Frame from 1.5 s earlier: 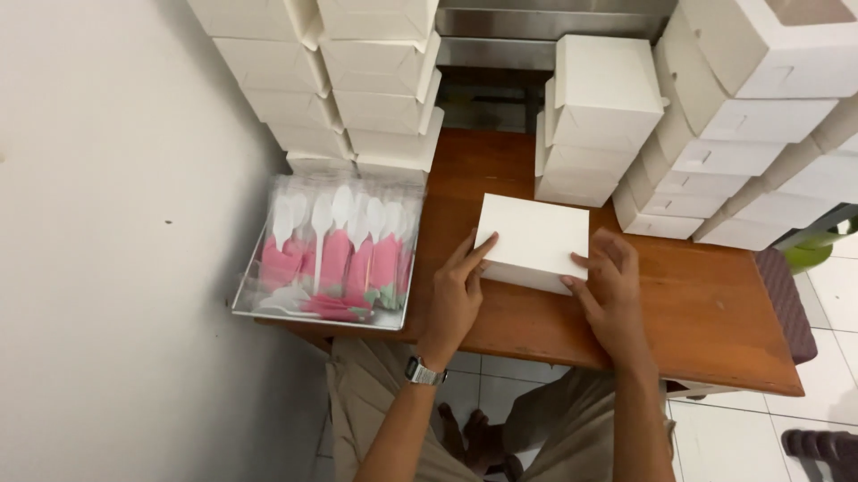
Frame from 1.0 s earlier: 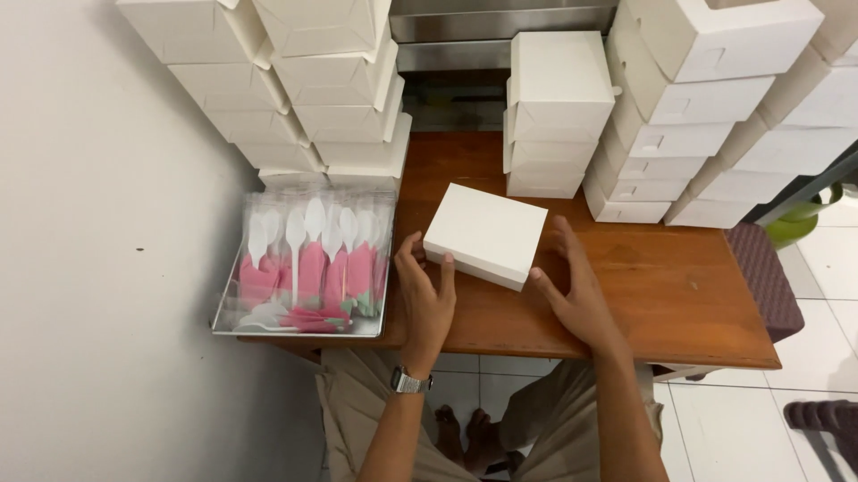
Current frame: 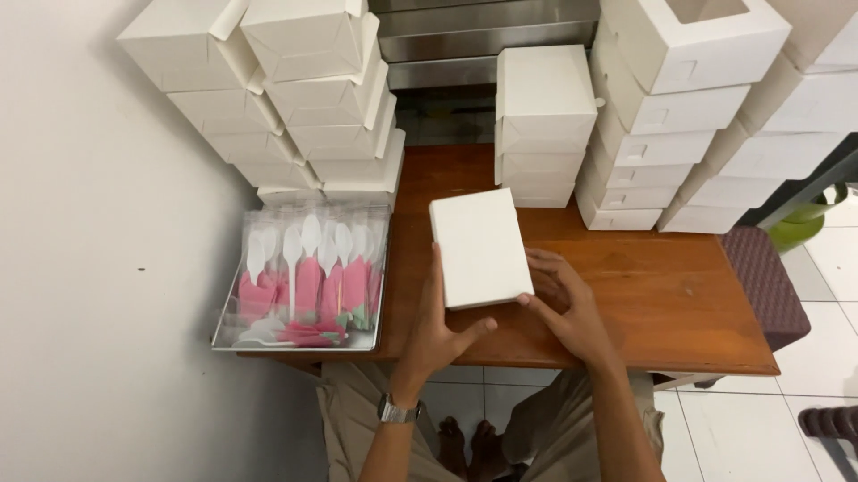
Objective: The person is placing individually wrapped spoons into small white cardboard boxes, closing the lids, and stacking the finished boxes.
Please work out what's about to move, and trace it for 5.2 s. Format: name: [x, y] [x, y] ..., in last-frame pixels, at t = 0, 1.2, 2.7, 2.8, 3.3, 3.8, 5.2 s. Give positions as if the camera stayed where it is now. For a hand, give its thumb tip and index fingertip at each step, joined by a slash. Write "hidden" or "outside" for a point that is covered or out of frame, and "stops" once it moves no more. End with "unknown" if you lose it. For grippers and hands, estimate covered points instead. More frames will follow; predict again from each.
small white cardboard box: [480, 249] [541, 47] [538, 68] stops
small white cardboard box: [306, 36] [306, 36] [306, 36] [306, 36] [303, 26] [504, 273] [504, 284]
left hand: [501, 323]/[435, 241] [534, 80]/[502, 29] [347, 48]/[273, 5] [354, 54]/[276, 14] [361, 71]/[282, 19] [467, 314]/[459, 271] [470, 326]/[445, 256]
right hand: [516, 299]/[522, 261] [550, 272]/[526, 274] [542, 264]/[526, 281] [541, 267]/[522, 272] [536, 276]/[517, 280] [608, 276]/[567, 240] [561, 257]/[553, 228]

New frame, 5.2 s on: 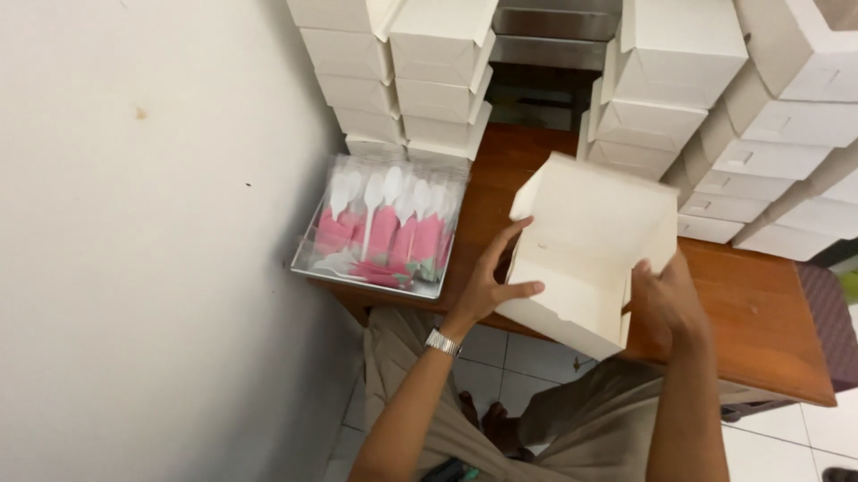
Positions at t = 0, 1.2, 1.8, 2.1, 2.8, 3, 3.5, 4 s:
small white cardboard box: [585, 261] [563, 249] [549, 238] [551, 237] [563, 235] [564, 226] [569, 223] [572, 226]
wrapped white spoon with pink napkin: [365, 270] [365, 270] [374, 263] [377, 259] [561, 255] [570, 274] [581, 266] [575, 273]
left hand: [545, 293]/[530, 225] [539, 313]/[510, 215] [507, 306]/[486, 214] [501, 305]/[476, 215] [545, 314]/[506, 210] [550, 315]/[510, 207] [550, 312]/[510, 205] [554, 312]/[517, 206]
right hand: [648, 246]/[638, 219] [656, 205]/[649, 197] [382, 263]/[373, 243] [374, 258]/[380, 254] [565, 230]/[551, 218] [570, 255]/[558, 240] [596, 277]/[586, 249] [582, 291]/[572, 273]

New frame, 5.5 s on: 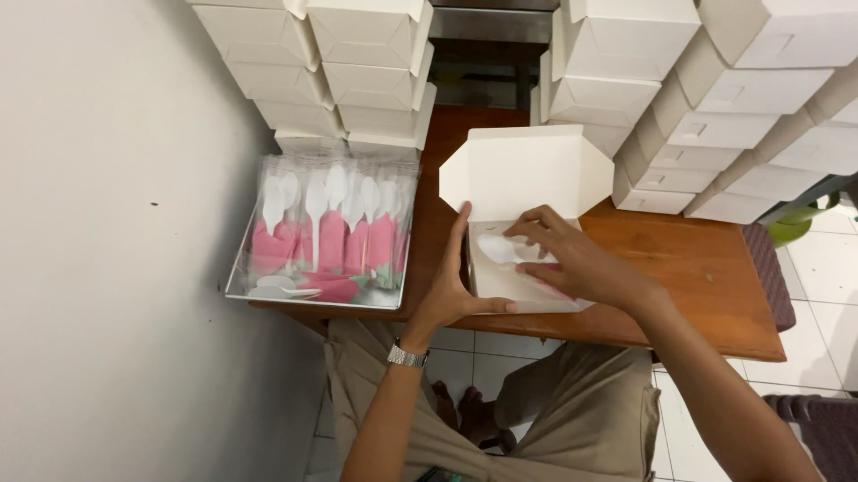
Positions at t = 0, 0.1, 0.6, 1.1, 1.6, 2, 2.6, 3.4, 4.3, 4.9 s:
small white cardboard box: [526, 222] [525, 222] [527, 222] [527, 224] [530, 223] [533, 225] [532, 226] [534, 227] [539, 259] [534, 251]
wrapped white spoon with pink napkin: [528, 262] [528, 265] [540, 270] [534, 272] [568, 218] [544, 251] [544, 258] [539, 283] [542, 277] [542, 277]
left hand: [517, 318]/[465, 204] [516, 316]/[465, 205] [518, 317]/[469, 205] [518, 317]/[469, 204] [519, 317]/[469, 205] [520, 320]/[470, 209] [520, 321]/[470, 207] [521, 322]/[471, 208] [518, 298]/[476, 208] [494, 260]/[471, 224]
right hand: [520, 272]/[506, 239] [520, 274]/[506, 241] [561, 271]/[556, 264] [544, 273]/[527, 239] [559, 249]/[569, 213] [556, 241]/[563, 217] [546, 234]/[532, 201] [529, 266]/[514, 253] [601, 231]/[597, 220] [587, 260]/[588, 228]

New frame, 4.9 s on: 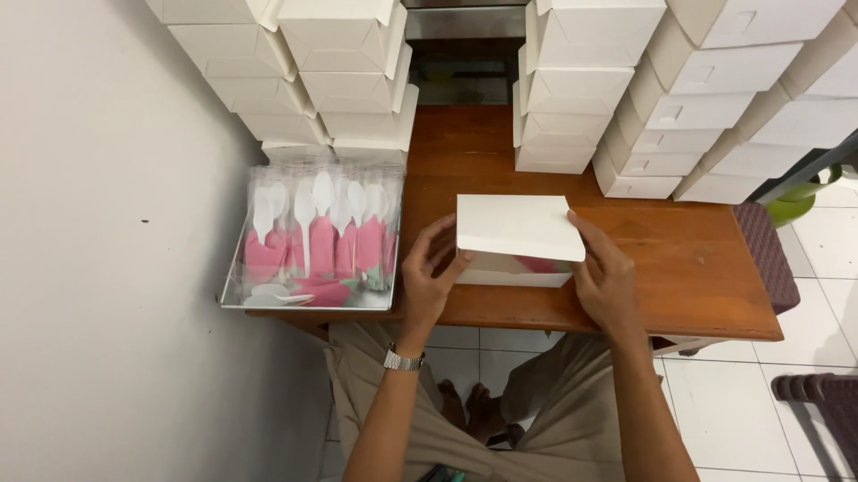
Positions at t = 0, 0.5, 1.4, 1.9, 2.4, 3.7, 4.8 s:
small white cardboard box: [517, 241] [518, 239] [515, 235] [523, 232] [525, 229] [514, 231] [495, 228]
left hand: [477, 252]/[454, 218] [439, 235]/[455, 223] [455, 242]/[460, 214] [466, 264]/[456, 217] [480, 273]/[464, 221] [494, 273]/[472, 224] [457, 255]/[448, 220]
right hand: [572, 247]/[570, 215] [573, 251]/[573, 215] [563, 258]/[557, 224] [584, 247]/[573, 216] [588, 248]/[575, 214] [542, 276]/[552, 229] [566, 251]/[563, 222]

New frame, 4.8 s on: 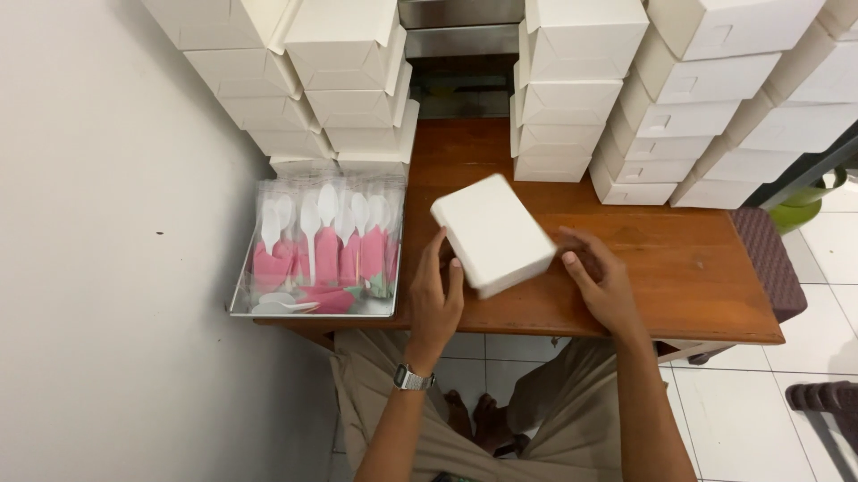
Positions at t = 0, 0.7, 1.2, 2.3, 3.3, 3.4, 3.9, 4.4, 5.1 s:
small white cardboard box: [493, 234] [493, 222] outside outside outside stops
small white cardboard box: [217, 23] [217, 23] [217, 23] [217, 23] [217, 23] [217, 23] [217, 23] outside [453, 197]
left hand: [454, 260]/[446, 227] [501, 289]/[449, 221] [573, 19]/outside outside [559, 133]/[553, 111] [531, 148]/[525, 127] [404, 81]/[399, 78] [270, 1]/outside [451, 285]/[433, 171]
right hand: [562, 255]/[558, 227] [560, 274]/[546, 241] [556, 260]/[541, 245] [548, 262]/[533, 255] [549, 259]/[536, 258] [547, 259]/[537, 259] [557, 258]/[549, 261] [555, 258]/[546, 257] [587, 246]/[579, 231]

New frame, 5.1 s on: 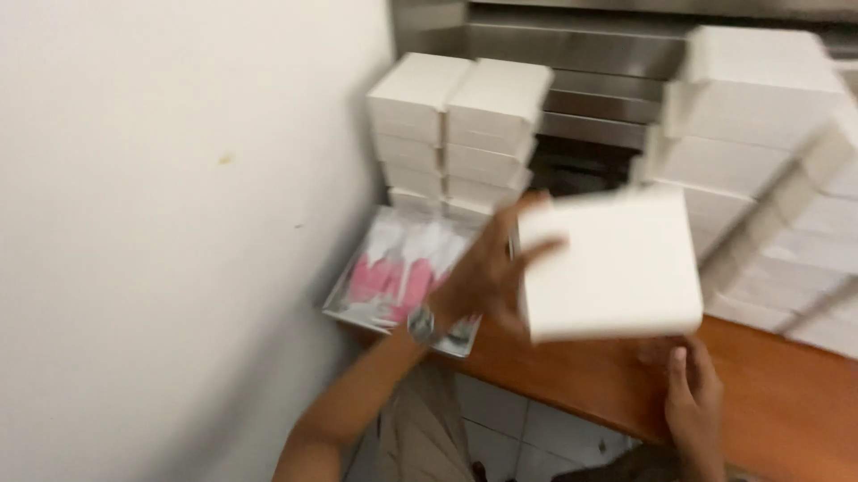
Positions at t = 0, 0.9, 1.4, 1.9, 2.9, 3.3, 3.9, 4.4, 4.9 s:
small white cardboard box: [607, 265] [610, 351] [645, 349] [638, 369] [630, 350] [627, 344] [628, 347] [636, 347] [636, 347]
wrapped white spoon with pink napkin: [402, 322] [402, 322] [402, 322] [402, 322] [391, 323] [383, 325] [403, 297] [527, 336] [614, 378]
left hand: [545, 345]/[560, 238] [567, 372]/[536, 310] [574, 413]/[582, 322] [571, 430]/[592, 325] [376, 325]/[397, 303] [392, 335]/[380, 326] [406, 295]/[394, 292] [539, 335]/[535, 318] [608, 382]/[643, 347]
right hand: [681, 351]/[673, 334] [634, 394]/[659, 326] [716, 326]/[712, 333] [687, 338]/[709, 331] unknown

